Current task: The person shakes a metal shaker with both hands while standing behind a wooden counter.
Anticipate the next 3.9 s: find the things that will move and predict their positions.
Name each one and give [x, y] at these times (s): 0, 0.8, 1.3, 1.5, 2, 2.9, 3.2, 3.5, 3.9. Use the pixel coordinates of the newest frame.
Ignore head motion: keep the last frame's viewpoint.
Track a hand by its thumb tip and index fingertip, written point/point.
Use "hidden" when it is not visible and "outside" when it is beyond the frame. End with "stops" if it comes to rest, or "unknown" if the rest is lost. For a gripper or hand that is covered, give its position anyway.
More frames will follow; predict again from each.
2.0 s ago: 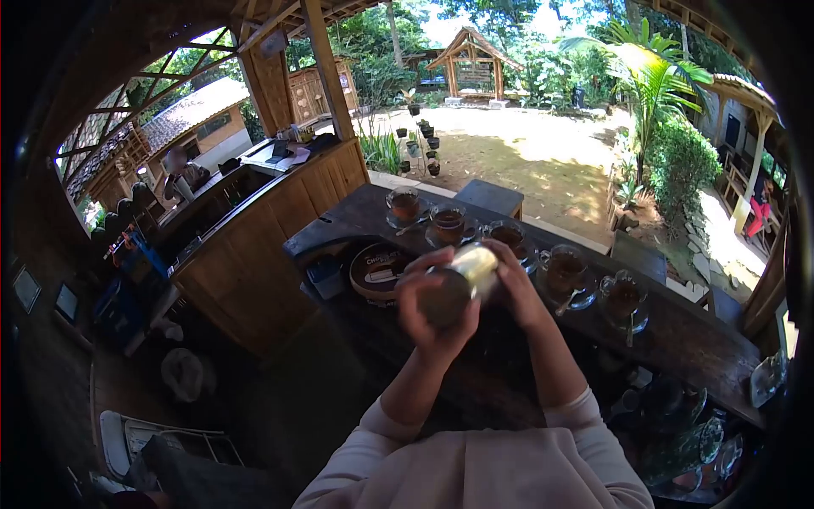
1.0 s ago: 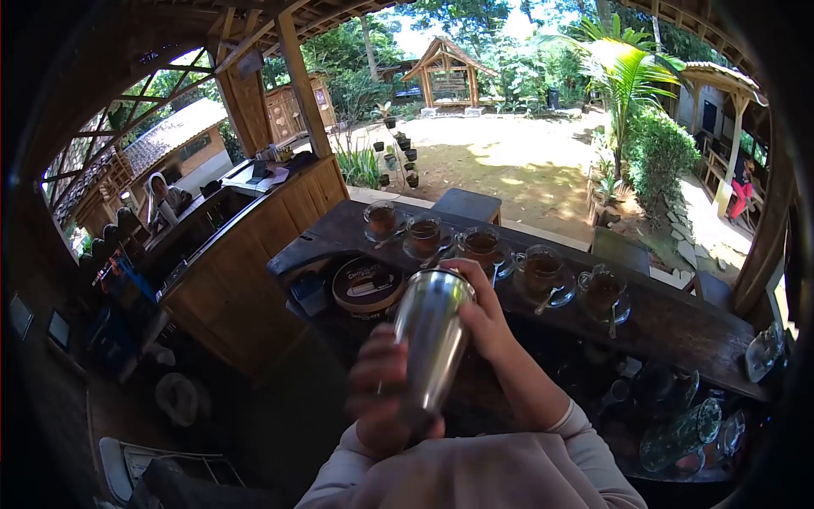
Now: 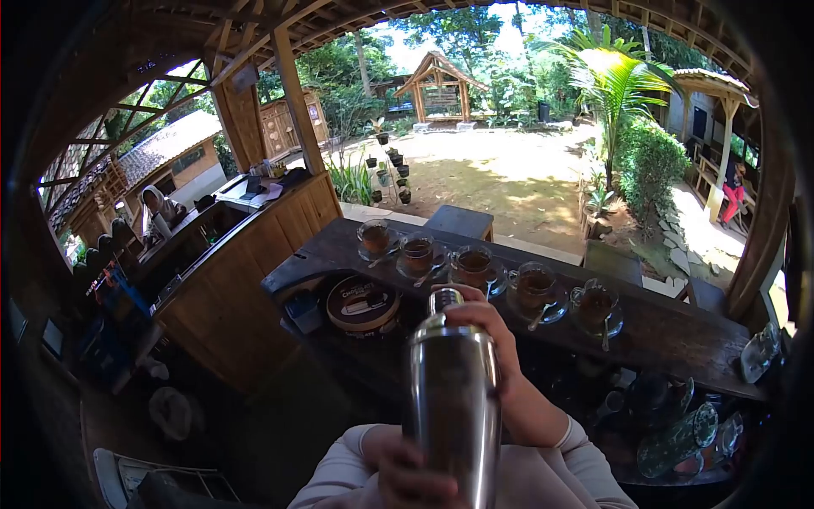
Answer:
metal cocktail shaker: [454, 401] [634, 396] [742, 348] [749, 332] hidden hidden hidden [762, 390] [716, 329]
left hand: [472, 484]/[423, 490] [663, 477]/[663, 487] unknown
right hand: [508, 390]/[451, 305] [699, 348]/[651, 286] [760, 374]/[762, 314] unknown

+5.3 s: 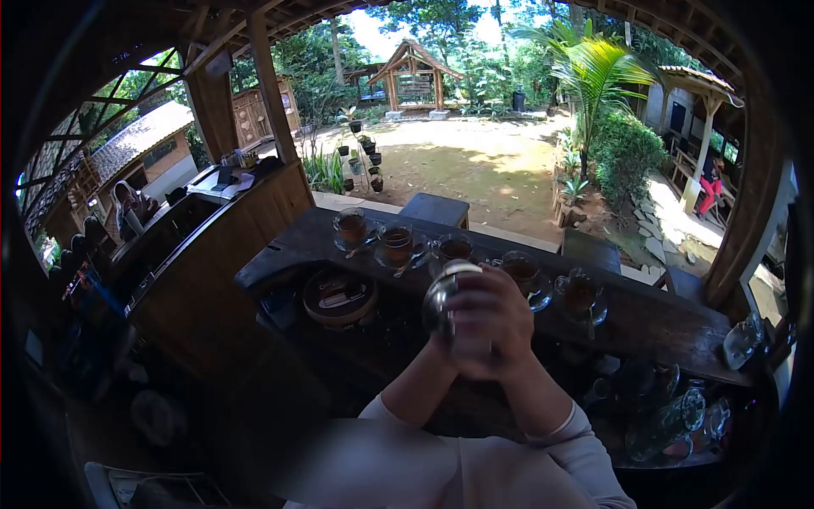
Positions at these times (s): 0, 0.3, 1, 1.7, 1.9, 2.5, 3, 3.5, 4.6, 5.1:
metal cocktail shaker: [454, 303] [468, 341] [566, 332] [705, 343] [731, 421] hidden hidden [751, 383] [418, 316] [437, 276]
left hand: [451, 278]/[467, 263] [438, 265]/[476, 248] [506, 270]/[569, 274] [674, 298]/[699, 312] [726, 292]/[756, 326] [768, 309]/[780, 336] unknown
right hand: [449, 325]/[462, 301] [456, 414]/[460, 434] [546, 410]/[584, 419] [714, 361]/[750, 354] unknown

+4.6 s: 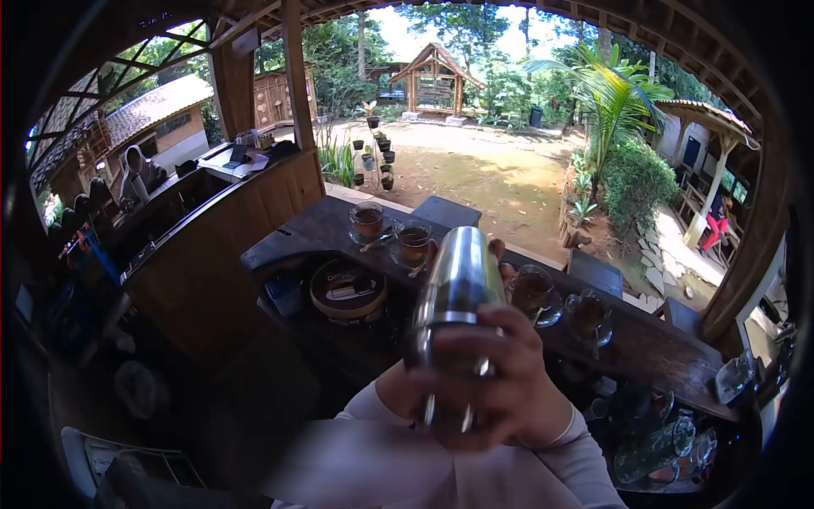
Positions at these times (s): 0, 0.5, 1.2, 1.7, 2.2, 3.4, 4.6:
metal cocktail shaker: [458, 318] [466, 280] [488, 322] [473, 314] [525, 356] [739, 412] [708, 395]
left hand: [443, 234]/[505, 228] [434, 274]/[460, 265] [450, 281]/[488, 267] [432, 291]/[457, 281] [502, 275]/[527, 266] [745, 306]/[762, 310] [704, 284]/[727, 304]
right hand: [447, 343]/[446, 333] [461, 299]/[476, 265] [462, 369]/[474, 367] [462, 364]/[459, 348] [506, 435]/[494, 452] unknown

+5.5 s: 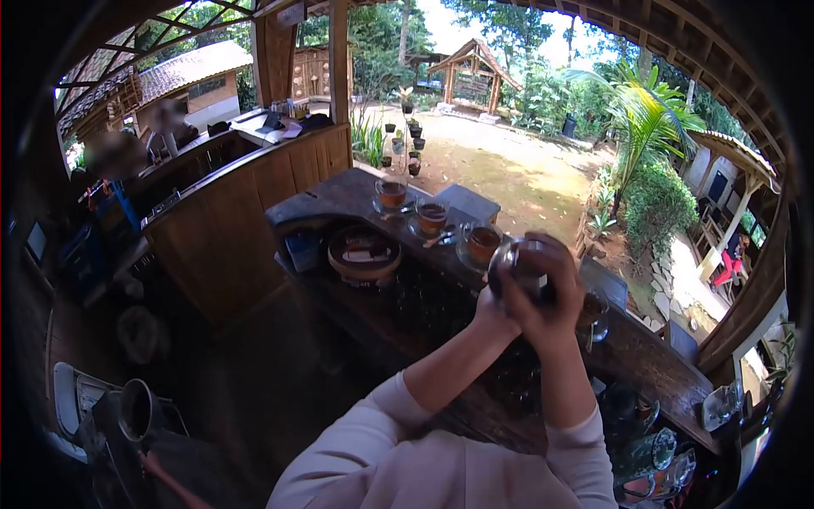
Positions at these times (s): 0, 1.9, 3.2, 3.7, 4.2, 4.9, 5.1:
metal cocktail shaker: [519, 271] [501, 266] [711, 439] [748, 432] [771, 371] [762, 385] [740, 442]
left hand: [484, 252]/[520, 247] [468, 253]/[491, 248] [716, 317]/[738, 337] [761, 331]/[771, 352] [755, 330]/[761, 348] [758, 333]/[770, 355] unknown

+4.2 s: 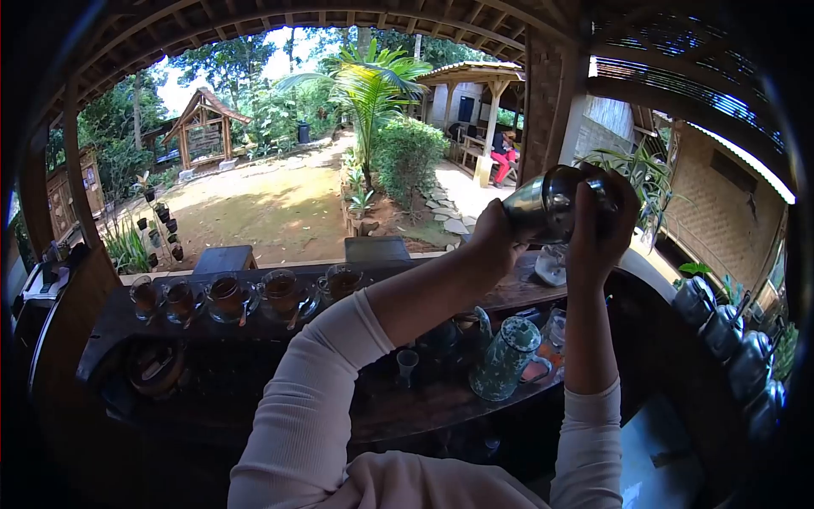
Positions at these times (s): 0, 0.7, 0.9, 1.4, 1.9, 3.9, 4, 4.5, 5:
metal cocktail shaker: [555, 204] [549, 222] [561, 287] [512, 236] [412, 213] [191, 306] [184, 333] [181, 343] [185, 331]
left hand: [508, 188]/[533, 196] [512, 188]/[546, 193] [524, 174]/[572, 192] [473, 190]/[515, 192] [387, 213]/[413, 204] [195, 329]/[196, 305] [181, 317]/[192, 292] [159, 309]/[191, 284] [179, 327]/[192, 309]
right hand: [581, 207]/[610, 186] [538, 252]/[585, 230] [545, 236]/[589, 244] [487, 259]/[533, 233] [400, 228]/[423, 196] [172, 318]/[168, 292] [173, 358]/[162, 345] [177, 400]/[161, 399] [178, 363]/[166, 344]

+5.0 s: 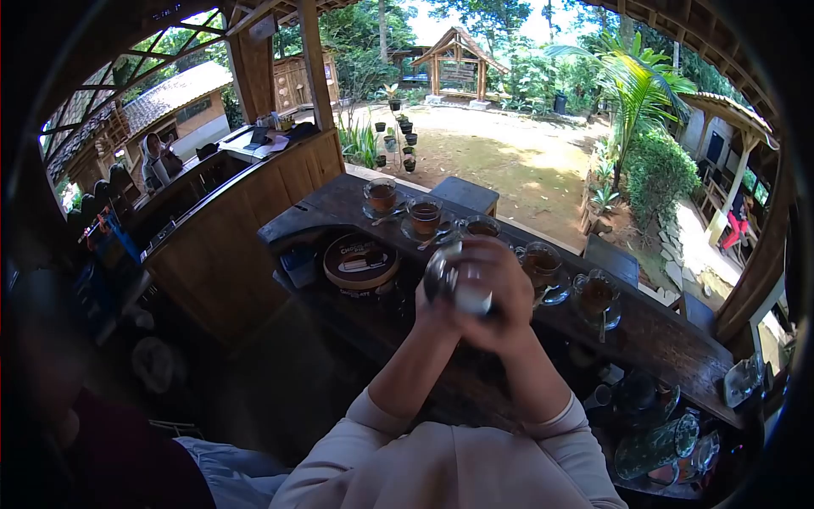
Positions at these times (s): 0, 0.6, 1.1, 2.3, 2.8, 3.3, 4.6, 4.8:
metal cocktail shaker: [458, 277] [448, 330] [485, 290] [720, 293] hidden hidden [757, 296] [758, 348]
left hand: [433, 258]/[465, 252] [419, 254]/[476, 247] [445, 246]/[491, 225] [667, 253]/[690, 262] [761, 294]/[772, 311] unknown
right hand: [446, 318]/[455, 301] [435, 375]/[434, 399] [457, 360]/[474, 366] [723, 339]/[768, 341] unknown

